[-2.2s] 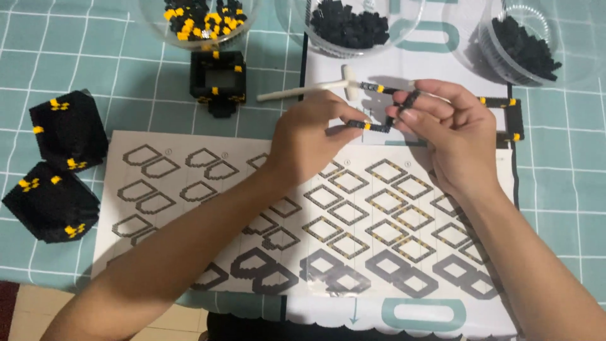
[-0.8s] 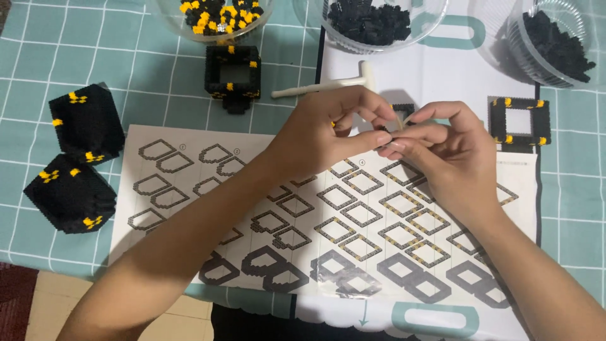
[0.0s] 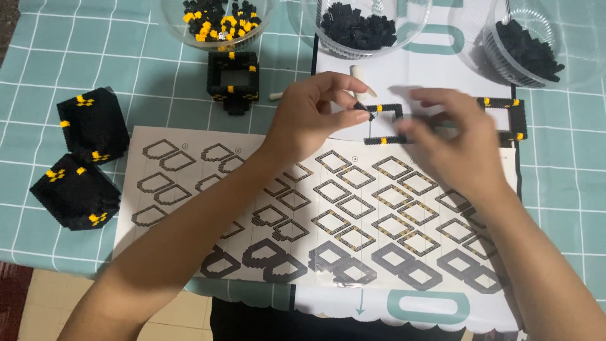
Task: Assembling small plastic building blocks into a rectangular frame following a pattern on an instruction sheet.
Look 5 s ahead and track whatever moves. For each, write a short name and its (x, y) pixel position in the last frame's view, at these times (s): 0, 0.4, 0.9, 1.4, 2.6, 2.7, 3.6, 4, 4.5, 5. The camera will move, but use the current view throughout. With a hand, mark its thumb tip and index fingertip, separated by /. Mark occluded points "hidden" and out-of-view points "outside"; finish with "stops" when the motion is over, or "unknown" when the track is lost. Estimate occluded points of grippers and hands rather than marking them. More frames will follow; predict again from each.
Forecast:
U-shaped black and yellow block frame: (391, 123) (401, 111) (414, 109) (425, 107) (418, 103) (426, 99) (451, 93) (445, 97) (437, 101) (432, 101)
short black block strip: (363, 110) (367, 117) (369, 135) (372, 130) (361, 110) (364, 110) (362, 108) (361, 95) (368, 105) (372, 111)
left hand: (365, 114)/(363, 93) (367, 123)/(369, 109) (366, 139)/(373, 125) (368, 137)/(375, 123) (362, 118)/(370, 105) (363, 118)/(369, 108) (360, 108)/(366, 105) (354, 99)/(369, 96) (358, 106)/(371, 101) (363, 111)/(370, 109)
right hand: (402, 123)/(409, 98) (386, 138)/(403, 91) (398, 128)/(412, 88) (402, 131)/(417, 90) (415, 126)/(419, 100) (418, 122)/(422, 105) (422, 122)/(433, 101) (419, 125)/(424, 105) (415, 125)/(415, 108) (420, 124)/(410, 108)

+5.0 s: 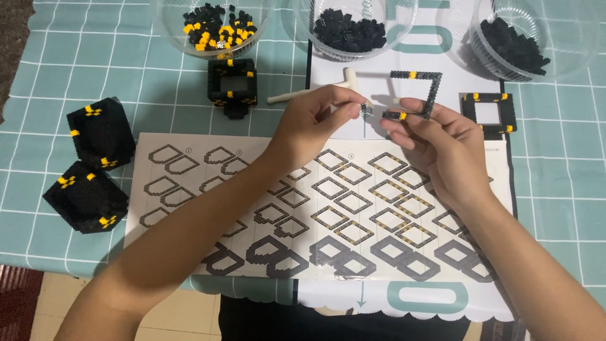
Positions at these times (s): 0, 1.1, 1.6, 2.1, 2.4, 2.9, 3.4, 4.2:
U-shaped black and yellow block frame: (416, 96) (418, 101) (416, 103) (419, 103) (413, 104) (408, 107) stops
left hand: (356, 109)/(363, 107) (359, 120)/(365, 108) (360, 122)/(366, 110) (360, 123)/(367, 109) (360, 120)/(368, 105) (358, 115)/(367, 103) (366, 121)/(371, 99) (362, 117)/(355, 120)
right hand: (410, 119)/(401, 105) (401, 130)/(404, 118) (401, 132)/(403, 117) (402, 130)/(405, 114) (398, 133)/(400, 117) (395, 134)/(395, 121) stops

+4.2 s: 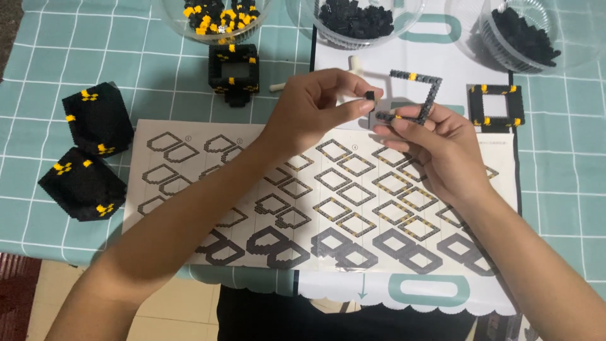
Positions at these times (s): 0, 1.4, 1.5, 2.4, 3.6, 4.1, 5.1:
U-shaped black and yellow block frame: (412, 98) (406, 103) (405, 103) (410, 100) (416, 118) (408, 119) (408, 124)
short black block strip: (370, 97) (374, 104) (373, 105) (377, 108) (384, 122) (378, 125) (379, 133)
left hand: (367, 105)/(359, 109) (369, 113)/(373, 103) (369, 113)/(373, 104) (375, 125)/(377, 106) (345, 88)/(353, 73) (331, 110)/(345, 79) (368, 119)/(380, 104)
right hand: (396, 125)/(395, 112) (397, 130)/(392, 119) (396, 130)/(391, 120) (397, 128)/(396, 115) (393, 131)/(385, 117) (388, 134)/(378, 120) (382, 133)/(373, 126)

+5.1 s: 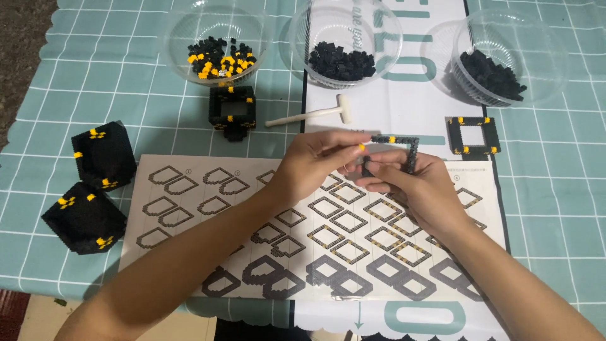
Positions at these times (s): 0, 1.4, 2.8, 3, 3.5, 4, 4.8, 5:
short black block strip: (366, 166) (364, 168) (363, 172) (365, 175) (365, 177) (363, 180) (364, 168) (364, 170)
left hand: (355, 153)/(366, 139) (363, 157)/(366, 147) (364, 158)/(367, 151) (366, 159)/(369, 150) (364, 165)/(359, 142) (363, 169)/(359, 140) (231, 35)/(232, 25) (229, 32)/(230, 25)
right hand: (369, 166)/(361, 159) (364, 166)/(358, 162) (362, 169)/(356, 164) (365, 168)/(358, 165) (367, 172)/(359, 166) (364, 179)/(357, 170) (372, 174)/(364, 159) (372, 173)/(365, 160)

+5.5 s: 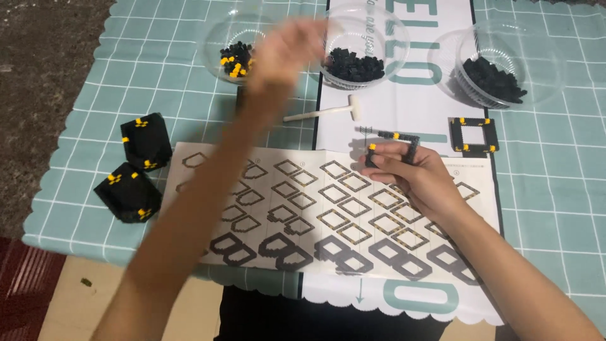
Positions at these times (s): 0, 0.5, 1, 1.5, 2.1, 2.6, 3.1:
tiny black block: hidden (361, 116) (371, 134) (368, 144) stops
left hand: (314, 41)/(321, 42) (358, 113)/(368, 108) (368, 134)/(372, 129) (366, 145)/(369, 127) stops

